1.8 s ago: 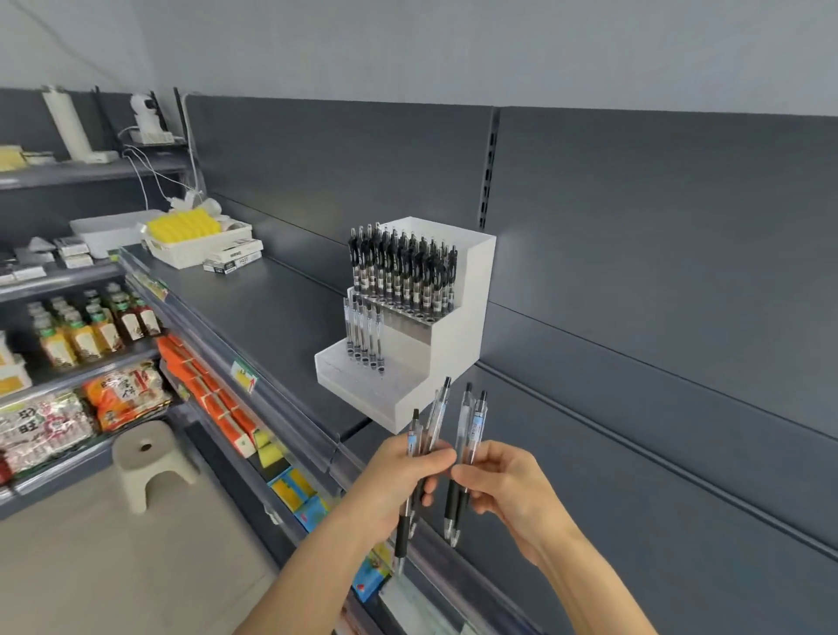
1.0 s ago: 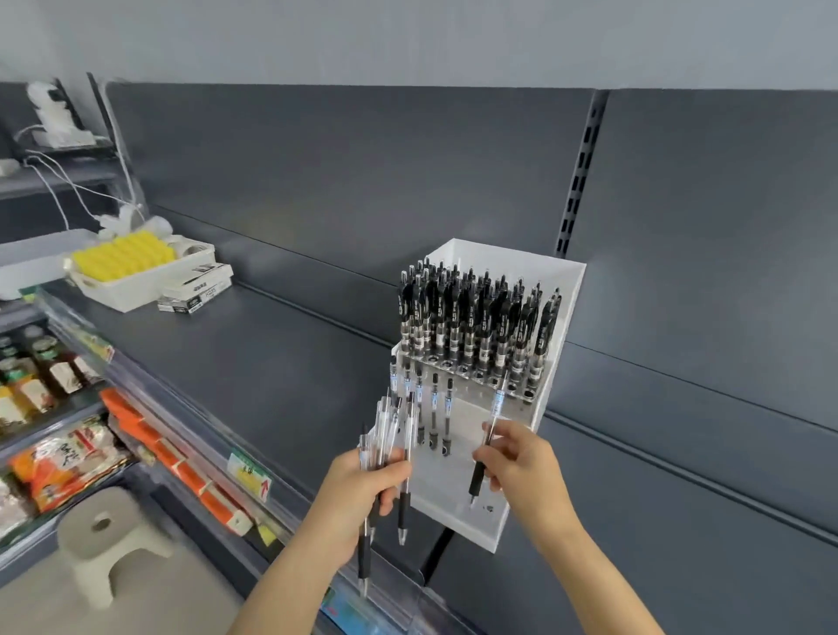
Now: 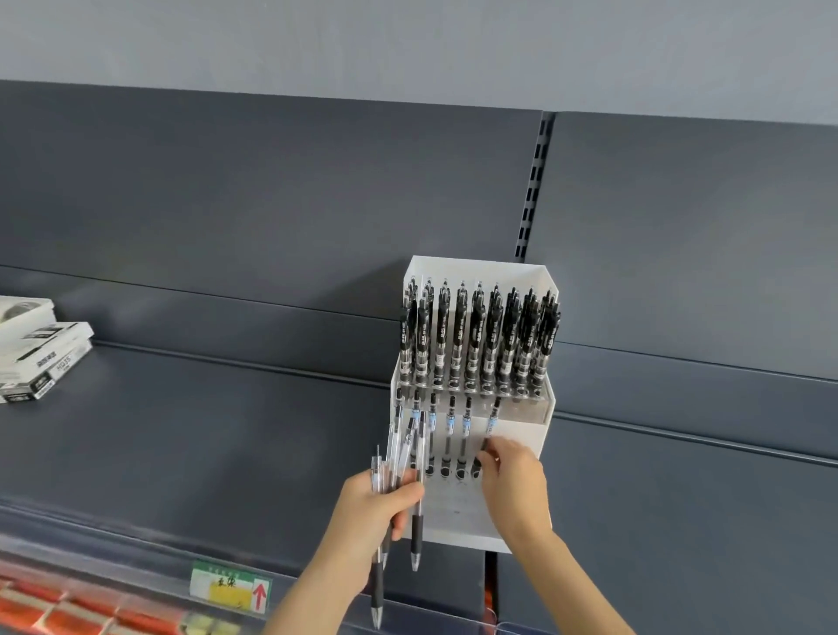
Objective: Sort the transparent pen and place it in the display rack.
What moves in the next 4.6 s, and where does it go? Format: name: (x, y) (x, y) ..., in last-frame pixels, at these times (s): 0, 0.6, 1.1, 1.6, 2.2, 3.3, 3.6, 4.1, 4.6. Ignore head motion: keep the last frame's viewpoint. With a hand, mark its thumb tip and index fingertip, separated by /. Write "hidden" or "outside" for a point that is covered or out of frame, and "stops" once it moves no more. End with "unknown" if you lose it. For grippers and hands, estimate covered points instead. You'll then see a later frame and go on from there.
transparent pen with black grip: (419, 495) (427, 497) (467, 492) (521, 427) (497, 440) stops
transparent pen with black grip: hidden hidden hidden hidden (432, 473) (480, 494) (493, 506) (533, 422) (516, 443)
transparent pen with black grip: hidden hidden hidden hidden hidden (458, 482) (462, 476) (433, 464) (436, 475)
bunch of transparent pens: (385, 511) (391, 513) (417, 514) (411, 507) (405, 509) (428, 534) (433, 535) (411, 526) (412, 534)
left hand: (416, 484)/(417, 493) (428, 485)/(429, 487) (465, 493)/(465, 493) (457, 463)/(454, 476) (445, 475)/(447, 481) (475, 501)/(483, 499) (480, 491)/(494, 499) (446, 470)/(440, 457) (450, 481)/(443, 481)
right hand: (489, 452)/(478, 466) (484, 447)/(476, 439) (462, 443)/(480, 466) (520, 421)/(516, 430) (499, 429)/(503, 451) (488, 450)/(490, 471) (499, 469)/(494, 480) (546, 415)/(534, 413) (521, 438)/(512, 440)

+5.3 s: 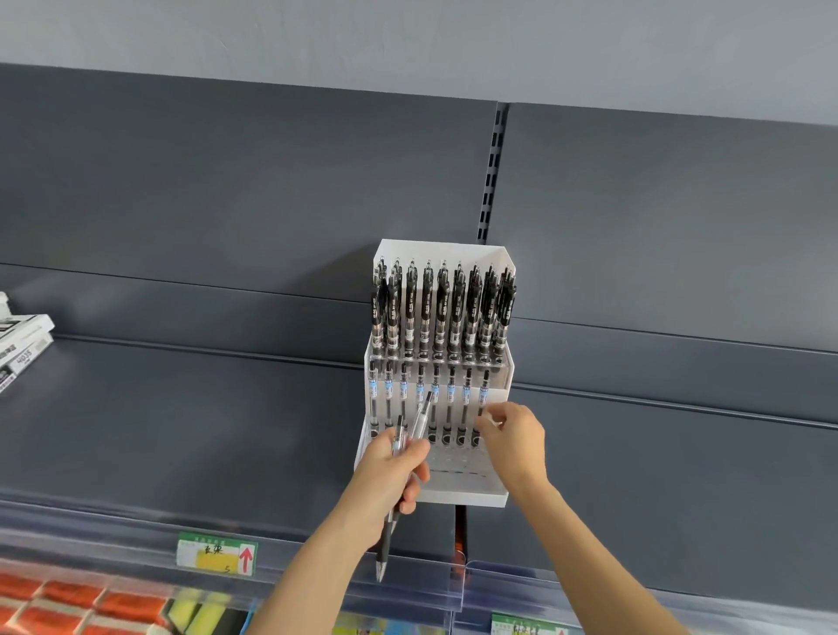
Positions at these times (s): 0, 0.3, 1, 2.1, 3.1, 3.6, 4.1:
transparent pen with black grip: (415, 441) (442, 441) (522, 384) (495, 408) (495, 408) (495, 408) hidden
bunch of transparent pens: (392, 495) (412, 494) (387, 481) (372, 450) (373, 411) stops
left hand: (426, 440)/(422, 449) (452, 437)/(452, 449) (419, 417)/(406, 432) (376, 439)/(382, 430) (356, 458)/(365, 442) (355, 458)/(364, 442) (582, 472)/(575, 437)
right hand: (487, 412)/(487, 407) (446, 412)/(446, 440) (526, 376)/(522, 394) (379, 412)/(380, 438) (368, 393)/(382, 400) (375, 413)/(386, 408) (676, 501)/(668, 465)

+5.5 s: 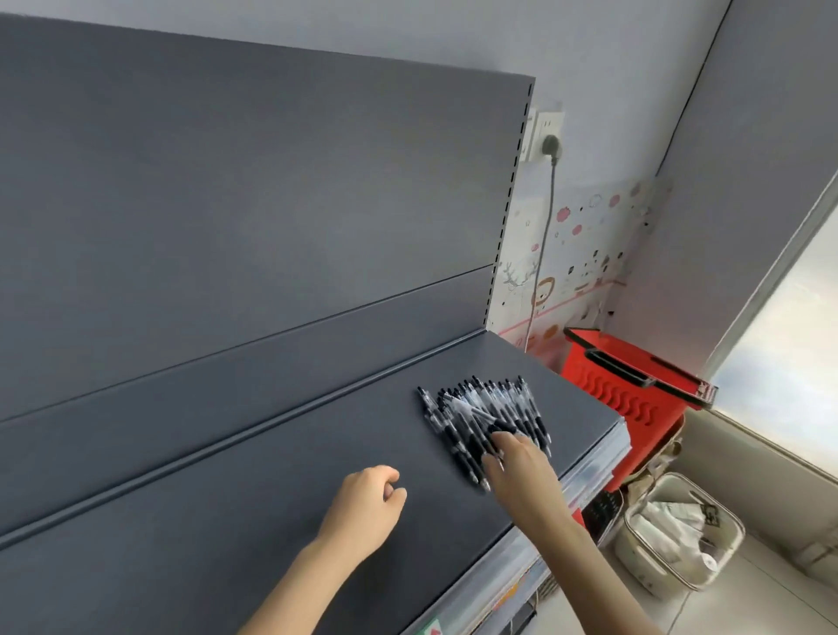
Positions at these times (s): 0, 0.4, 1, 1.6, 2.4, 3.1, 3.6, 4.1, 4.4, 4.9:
transparent pen with black grip: hidden hidden (493, 402) (441, 413) hidden hidden hidden hidden hidden hidden
bunch of transparent pens: hidden hidden (438, 427) (384, 470) hidden hidden hidden hidden hidden hidden
left hand: (396, 480)/(397, 464) (451, 418)/(433, 432) (432, 435)/(437, 436) (391, 453)/(401, 461) unknown
right hand: (489, 452)/(492, 446) (480, 412)/(486, 411) (484, 413)/(506, 399) (419, 435)/(436, 433) unknown

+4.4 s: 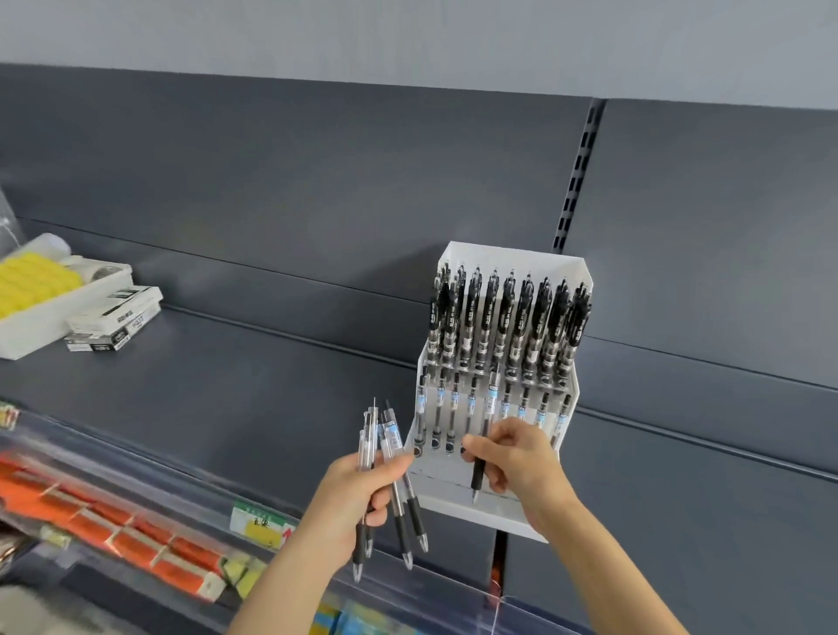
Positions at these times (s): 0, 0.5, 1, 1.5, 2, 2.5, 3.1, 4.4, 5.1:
transparent pen with black grip: (484, 436) (452, 413) (436, 419) (438, 419) (436, 418) (438, 419) (432, 420) stops
transparent pen with black grip: (407, 478) (383, 479) (370, 479) (376, 480) (376, 479) (386, 475) (423, 462) (449, 424) (449, 424)
transparent pen with black grip: (397, 498) (369, 498) (356, 496) (363, 496) (362, 497) (372, 493) (406, 479) (396, 475) (480, 440)
bunch of transparent pens: (369, 487) (344, 488) (332, 490) (338, 489) (337, 490) (346, 481) (379, 468) (362, 468) (379, 479)
left hand: (413, 461)/(397, 473) (389, 464)/(377, 474) (375, 464)/(366, 473) (382, 463)/(371, 474) (381, 463)/(372, 472) (391, 458)/(382, 464) (425, 445)/(417, 453) (411, 452)/(398, 449) (418, 446)/(427, 453)
right hand: (462, 439)/(489, 447) (438, 415)/(451, 419) (425, 423)/(437, 429) (433, 420)/(437, 434) (435, 421)/(442, 434) (432, 433)/(438, 436) (417, 468)/(418, 477) (436, 460)/(427, 466) (473, 441)/(470, 444)

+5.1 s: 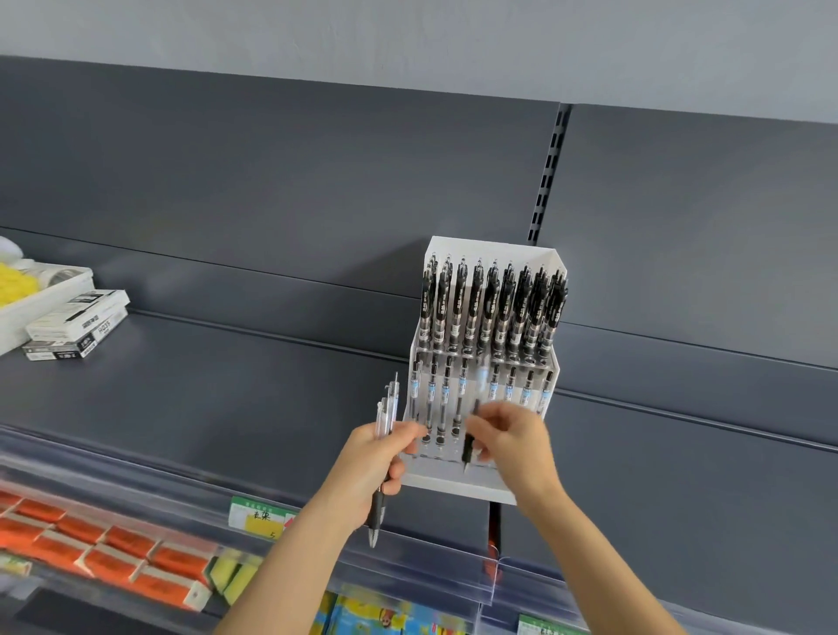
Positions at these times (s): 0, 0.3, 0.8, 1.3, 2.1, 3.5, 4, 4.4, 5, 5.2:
transparent pen with black grip: (475, 416) (480, 392) (460, 409) stops
transparent pen with black grip: hidden hidden hidden (427, 456) (513, 404) (477, 410) stops
bunch of transparent pens: (382, 461) (385, 466) (376, 470) (413, 465) (400, 457) (415, 443) (420, 444) (447, 444) (508, 406) (492, 412)
left hand: (418, 427)/(425, 433) (416, 430)/(422, 444) (407, 435)/(414, 448) (446, 405)/(465, 421) (405, 435)/(427, 428) (419, 444)/(426, 432) (422, 446)/(429, 432) (449, 443)/(459, 433) (449, 444)/(455, 423) (447, 443)/(453, 423)
right hand: (468, 419)/(466, 421) (477, 397)/(469, 400) (460, 420)/(462, 438) (423, 460)/(414, 476) (510, 416)/(503, 412) (480, 418)/(481, 435) (480, 421)/(476, 437) (460, 415)/(451, 423) (517, 399)/(513, 412) (498, 408)/(496, 426)

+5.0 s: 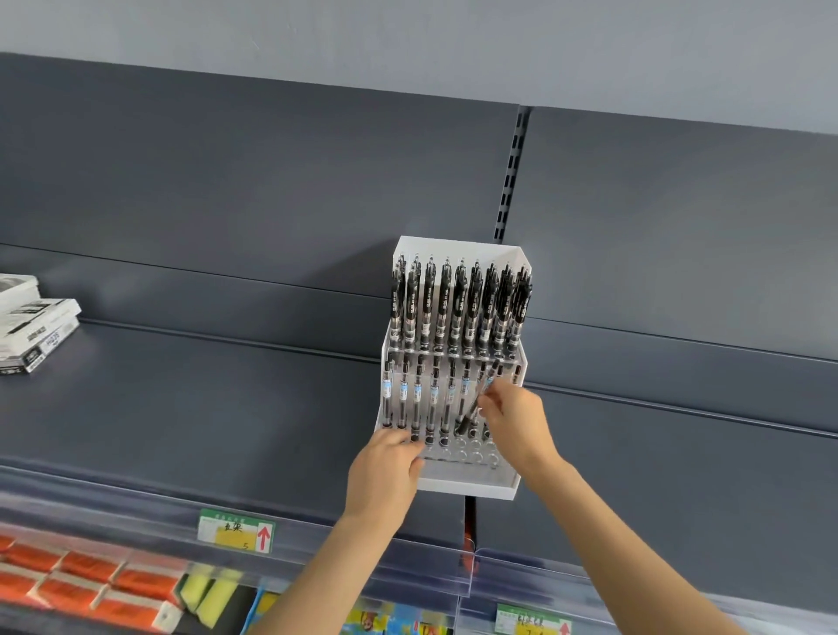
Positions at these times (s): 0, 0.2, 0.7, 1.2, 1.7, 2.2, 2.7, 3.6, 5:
bunch of transparent pens: (479, 401) (464, 408) (462, 406) hidden hidden hidden hidden hidden hidden
left hand: (423, 441)/(429, 420) (421, 440)/(426, 421) (417, 445)/(425, 424) (607, 483)/(595, 440) outside outside outside outside outside
right hand: (487, 393)/(484, 406) (469, 403)/(468, 421) (481, 429)/(474, 431) (695, 523)/(707, 482) outside outside outside outside outside

